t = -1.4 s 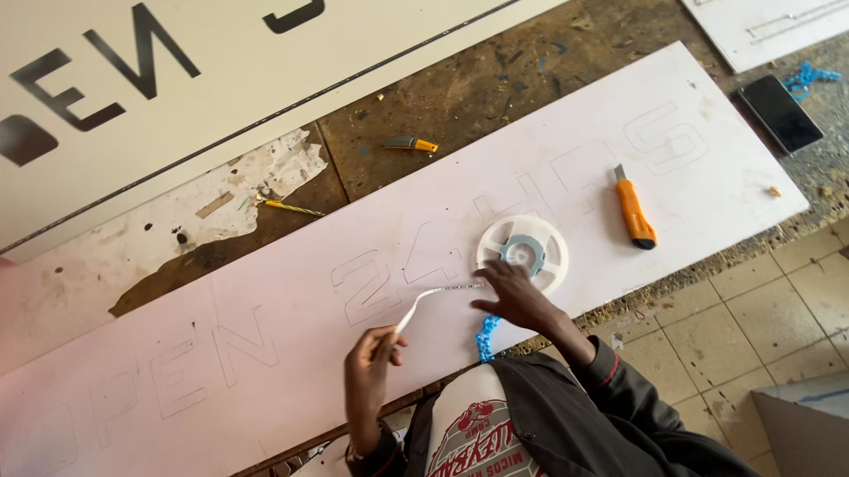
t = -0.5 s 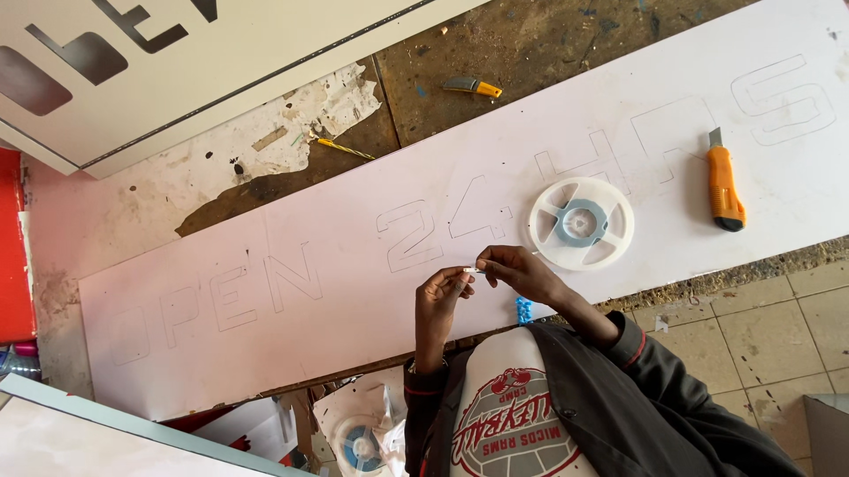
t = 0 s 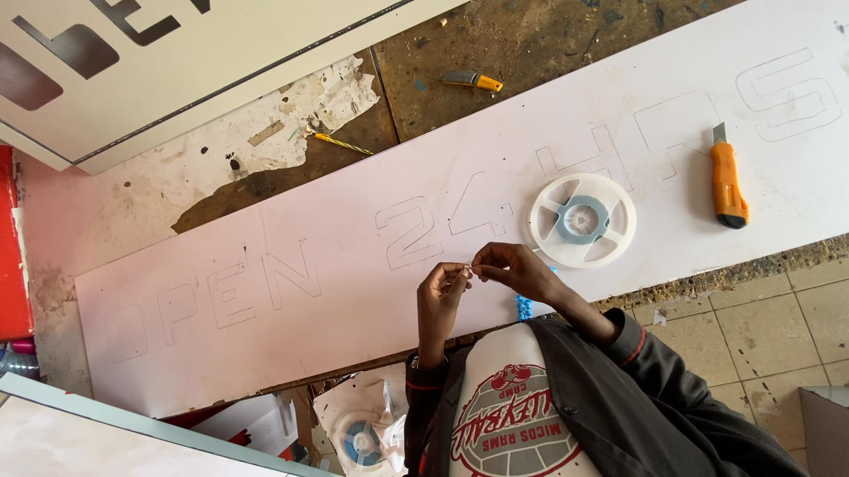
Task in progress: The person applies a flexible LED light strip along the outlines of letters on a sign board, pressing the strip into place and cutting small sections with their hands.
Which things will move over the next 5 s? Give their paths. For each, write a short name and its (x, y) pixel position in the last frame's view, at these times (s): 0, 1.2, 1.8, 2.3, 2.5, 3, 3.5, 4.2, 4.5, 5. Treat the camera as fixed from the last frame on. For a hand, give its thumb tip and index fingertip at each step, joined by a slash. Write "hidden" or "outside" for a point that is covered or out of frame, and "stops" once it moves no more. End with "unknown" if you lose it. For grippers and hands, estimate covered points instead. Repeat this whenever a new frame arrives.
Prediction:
white flexible LED strip: (468, 269) (471, 275) (470, 270) (470, 268) (475, 257) (476, 248) (484, 243) (477, 232) (487, 257) (494, 286)
small curl of blue backing tape: hidden hidden hidden (461, 285) (457, 283) (449, 279) (442, 275) (467, 244) (470, 278) (469, 309)
left hand: (466, 271)/(468, 269) (468, 270)/(471, 274) (468, 271)/(473, 266) (462, 269)/(467, 263) (469, 270)/(471, 264) (466, 268)/(464, 270) (421, 284)/(424, 286) (470, 270)/(459, 248) (471, 269)/(471, 266) (470, 298)/(472, 291)
right hand: (476, 273)/(474, 270) (475, 274)/(473, 282) (474, 271)/(470, 275) (477, 260)/(472, 270) (477, 261)/(473, 268) (475, 267)/(471, 268) (519, 228)/(510, 229) (495, 253)/(492, 256) (508, 245)/(507, 249) (511, 224)/(513, 231)

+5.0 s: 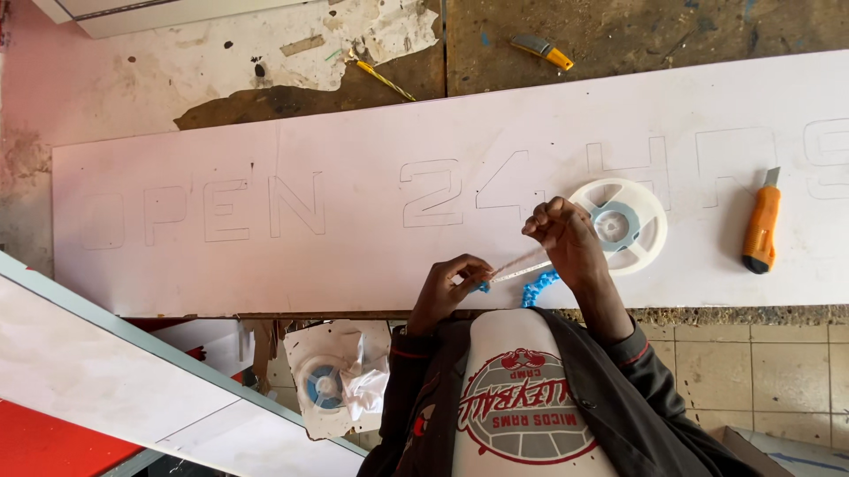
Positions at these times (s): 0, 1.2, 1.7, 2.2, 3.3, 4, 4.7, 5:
white flexible LED strip: (517, 270) (517, 208) (504, 217) (499, 223) (475, 185) (410, 168) (403, 167) (403, 173)
small curl of blue backing tape: (483, 286) (506, 262) (499, 263) hidden (471, 265) hidden hidden hidden
left hand: (490, 276)/(493, 269) (496, 265)/(501, 262) (494, 263)/(496, 262) (500, 267)/(497, 266) (447, 276)/(440, 259) (402, 175)/(406, 171) (403, 174)/(398, 159) (394, 173)/(396, 171)
right hand: (552, 213)/(553, 220) (526, 223)/(516, 234) (511, 236)/(504, 241) (504, 244)/(499, 245) (491, 194)/(489, 197) (408, 162)/(421, 164) (397, 171)/(403, 164) (402, 164)/(397, 164)

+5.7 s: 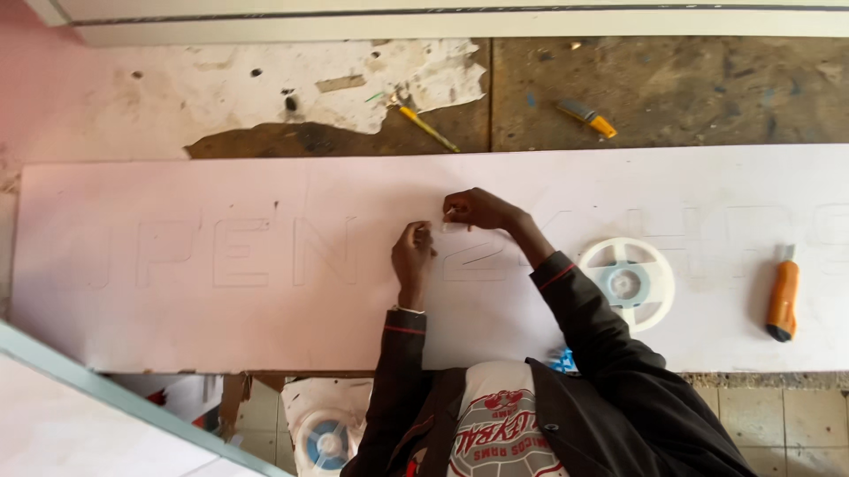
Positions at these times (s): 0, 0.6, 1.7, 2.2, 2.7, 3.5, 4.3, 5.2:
white flexible LED strip: (442, 221) (449, 227) (447, 223) (451, 216) (457, 220) (460, 222) (463, 224) (477, 221)
left hand: (427, 230)/(429, 226) (441, 230)/(432, 226) (446, 230)/(448, 230) (450, 224)/(451, 223) (448, 222)/(450, 220) (449, 222)/(450, 222) (459, 239)/(451, 220) (479, 246)/(452, 224)
right hand: (445, 220)/(444, 218) (448, 219)/(449, 218) (444, 216)/(453, 223) (447, 212)/(457, 221) (465, 218)/(472, 220) (470, 223)/(479, 224) (470, 221)/(480, 227) (497, 217)/(511, 224)

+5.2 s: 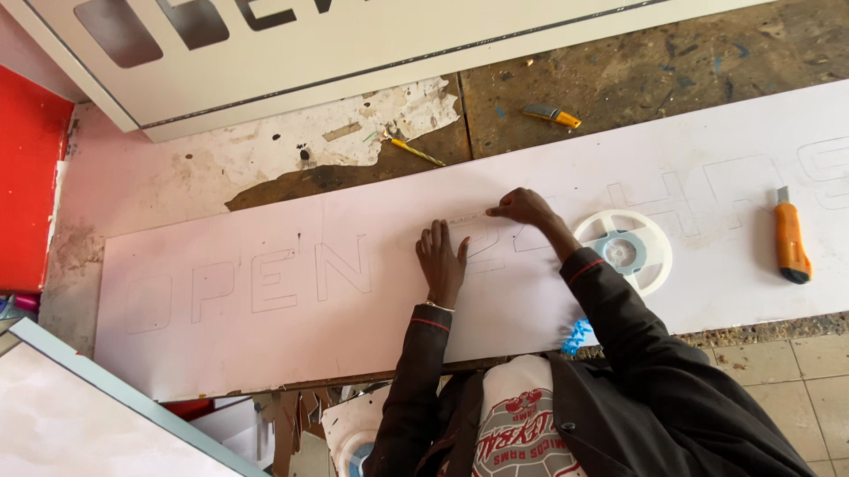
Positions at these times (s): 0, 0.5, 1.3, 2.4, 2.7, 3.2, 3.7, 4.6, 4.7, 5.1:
white plastic reel with blue hub: (621, 253) (621, 253) (621, 253) (553, 318) (529, 304) (501, 301) (468, 323) (406, 319) (397, 325) (348, 312)
white flexible LED strip: (467, 217) (470, 217) (517, 211) (509, 214) (502, 214) (502, 212) (495, 213) (487, 251) (474, 256) (463, 246)
small curl of blue backing tape: hidden hidden (570, 265) (524, 319) (503, 286) (529, 252) (514, 224) (522, 241) (521, 240) (515, 241)
left hand: (470, 237)/(445, 222) (470, 239)/(443, 221) (504, 233)/(480, 217) (535, 279)/(535, 282) (522, 290)/(506, 269) (472, 293)/(463, 269) (451, 316)/(446, 306) (417, 311)/(427, 285) (406, 324)/(410, 299) (327, 305)/(322, 289)
right hand: (485, 212)/(501, 218) (484, 214)/(493, 219) (541, 205)/(543, 193) (532, 244)/(527, 254) (532, 226)/(522, 237) (545, 201)/(537, 210) (532, 190)/(524, 197) (530, 197)/(523, 207) (529, 196)/(523, 206) (515, 207)/(512, 217)

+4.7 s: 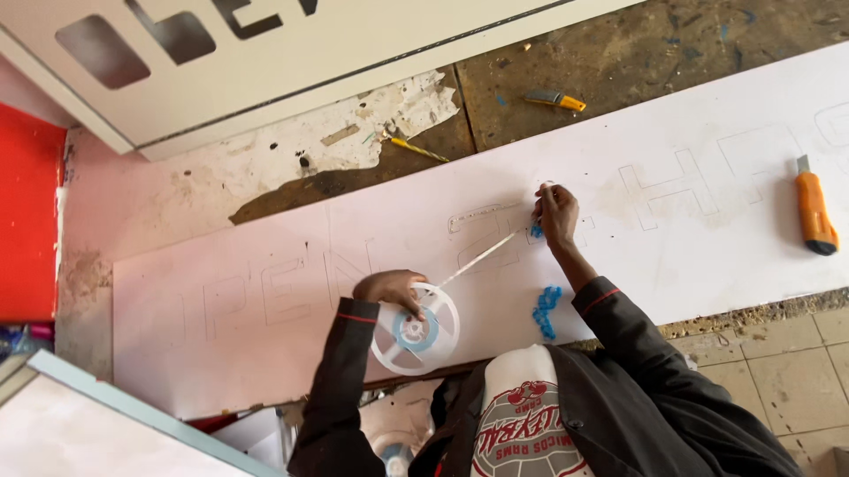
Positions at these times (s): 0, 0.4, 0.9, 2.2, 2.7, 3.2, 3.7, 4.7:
white plastic reel with blue hub: (415, 329) (364, 319) (365, 296) stops
white flexible LED strip: (488, 252) (475, 241) (527, 219) (495, 194) (496, 199) (497, 203) (498, 207) (491, 220)
yellow pen: (418, 148) (418, 148) (418, 148) (474, 81) outside (468, 36) (562, 157) (601, 182)
small curl of blue backing tape: (536, 231) (529, 233) hidden hidden hidden hidden (518, 275) (514, 286)
left hand: (425, 327)/(426, 301) (342, 313)/(335, 296) (532, 223)/(527, 242) (497, 172)/(497, 191) unknown
right hand: (541, 185)/(535, 196) (527, 198)/(524, 208) (523, 242)/(530, 233) (448, 68)/(450, 70) outside (450, 30)/(454, 33) (538, 155)/(536, 155) (580, 189)/(601, 182)

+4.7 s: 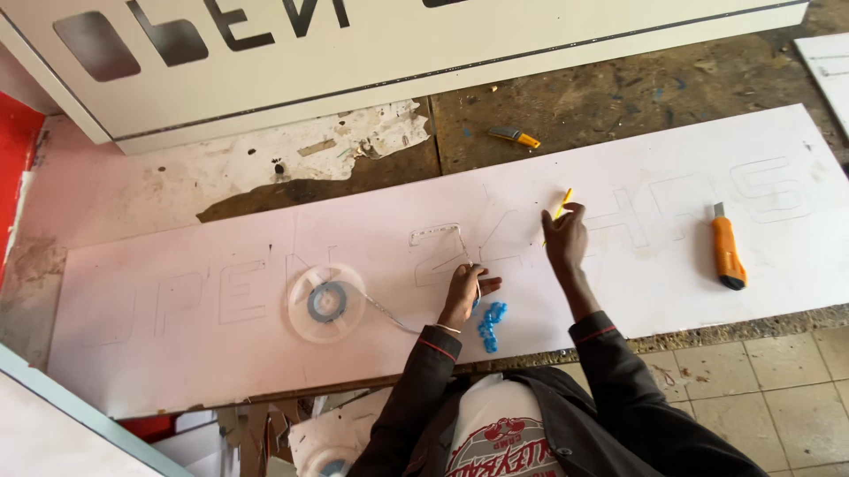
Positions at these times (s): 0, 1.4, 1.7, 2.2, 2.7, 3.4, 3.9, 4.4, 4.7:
small curl of blue backing tape: (475, 301) (465, 292) (466, 291) (466, 291) (460, 298) (456, 303) stops
left hand: (487, 263)/(480, 264) (457, 228)/(461, 226) (454, 231)/(463, 224) (462, 230)/(461, 225) (460, 232)/(458, 226) (458, 240)/(452, 251) (461, 259)/(462, 259) (458, 264)/(458, 264) (450, 263)/(450, 263)
right hand: (541, 214)/(560, 210) (463, 237)/(460, 254) (463, 242)/(460, 258) (459, 242)/(459, 261) (458, 258)/(459, 275) (455, 272)/(458, 273) (455, 271)/(464, 266) (468, 250)/(461, 246) (463, 246)/(460, 246)

